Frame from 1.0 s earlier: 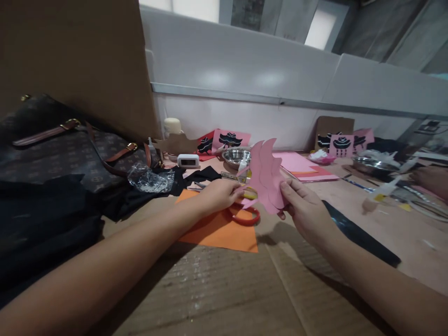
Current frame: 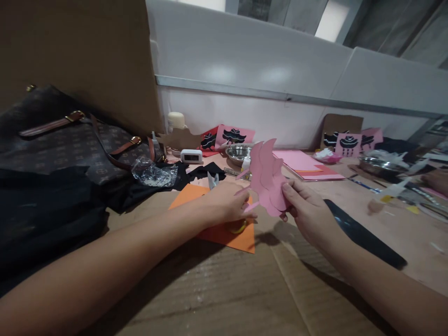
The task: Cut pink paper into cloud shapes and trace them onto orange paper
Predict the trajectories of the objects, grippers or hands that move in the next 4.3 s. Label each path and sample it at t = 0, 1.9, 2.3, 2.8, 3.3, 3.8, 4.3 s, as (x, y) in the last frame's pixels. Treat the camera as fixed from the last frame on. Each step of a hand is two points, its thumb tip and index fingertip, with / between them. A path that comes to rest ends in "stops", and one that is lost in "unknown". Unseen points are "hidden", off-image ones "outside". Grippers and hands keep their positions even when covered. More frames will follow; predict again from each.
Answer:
pink paper cloud cutout: (267, 177) (227, 256) (218, 218) (186, 188) (199, 203) (196, 195) (220, 224)
scissors with red and yellow handles: (232, 224) (201, 205) (187, 220) (190, 222) (204, 248) (233, 221) (259, 201)
left hand: (256, 214)/(245, 209) (187, 189)/(192, 202) (202, 213)/(204, 217) (172, 187)/(175, 189) (194, 201)/(202, 198) (187, 187)/(190, 193) (206, 214)/(209, 218)
right hand: (282, 184)/(276, 193) (238, 228)/(249, 242) (239, 193)/(241, 215) (193, 219)/(196, 209) (211, 239)/(214, 218) (227, 217)/(216, 203) (236, 207)/(245, 199)

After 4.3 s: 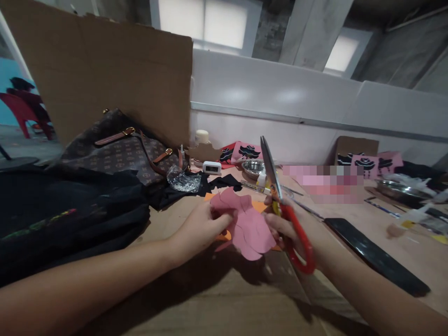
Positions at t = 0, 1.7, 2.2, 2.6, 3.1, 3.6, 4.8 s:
pink paper cloud cutout: (246, 225) (256, 139) (261, 156) (283, 175) (286, 183) (283, 175) (258, 164)
scissors with red and yellow handles: (281, 207) (278, 222) (275, 224) stops
left hand: (236, 215)/(237, 219) (248, 153)/(239, 166) (253, 165)/(242, 172) (247, 170)/(252, 162) (248, 170)/(252, 165) (248, 170)/(253, 165) (251, 163)/(249, 166)
right hand: (262, 211)/(266, 207) (266, 228)/(257, 216) (258, 226)/(255, 224) (264, 234)/(256, 223) (263, 234)/(254, 221) (262, 231)/(254, 221) (254, 237)/(256, 227)

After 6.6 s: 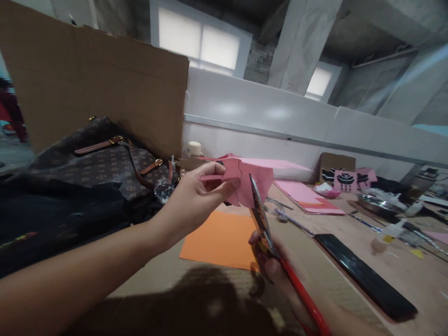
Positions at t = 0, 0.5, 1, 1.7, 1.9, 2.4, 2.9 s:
pink paper cloud cutout: (248, 179) (248, 178) (248, 177) (248, 172) (248, 175) (248, 173) (247, 162)
right hand: (256, 253)/(250, 248) (253, 250)/(250, 246) (263, 256)/(248, 248) (260, 254)/(250, 247) (256, 251)/(249, 247) (267, 255)/(249, 248) unknown

